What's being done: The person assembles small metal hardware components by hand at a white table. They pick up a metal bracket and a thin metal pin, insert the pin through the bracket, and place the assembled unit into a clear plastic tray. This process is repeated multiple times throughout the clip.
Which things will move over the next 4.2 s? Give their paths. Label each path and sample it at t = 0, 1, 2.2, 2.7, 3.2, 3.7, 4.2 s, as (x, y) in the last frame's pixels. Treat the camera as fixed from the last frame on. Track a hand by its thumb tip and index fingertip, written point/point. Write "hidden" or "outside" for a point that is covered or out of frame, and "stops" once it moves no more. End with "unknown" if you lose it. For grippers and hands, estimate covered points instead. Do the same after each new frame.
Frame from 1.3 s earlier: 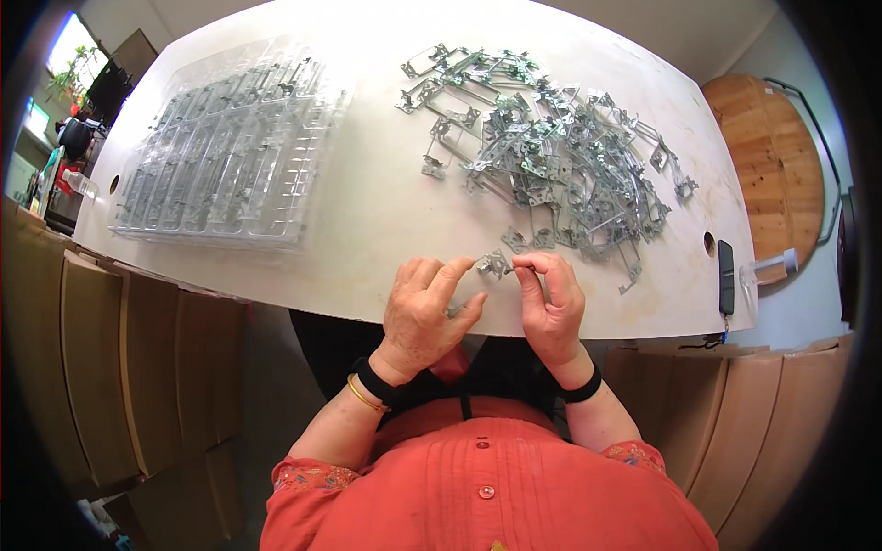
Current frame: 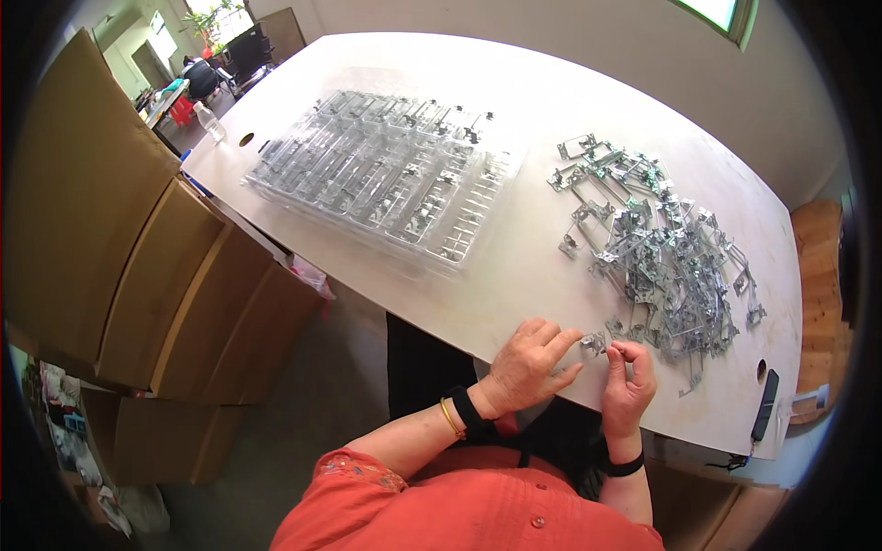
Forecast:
metal wire bracket: (587, 344) (591, 342) (578, 331) (545, 334) (549, 337) (483, 221) (471, 202)
left hand: (577, 363)/(581, 331) (579, 362)/(582, 330) (581, 337)/(581, 309) (538, 348)/(531, 327) (528, 346)/(526, 340) (461, 254)/(454, 248) (456, 215)/(452, 211)
right hand: (612, 353)/(616, 346) (626, 344)/(625, 345) (629, 342)/(623, 345) unknown

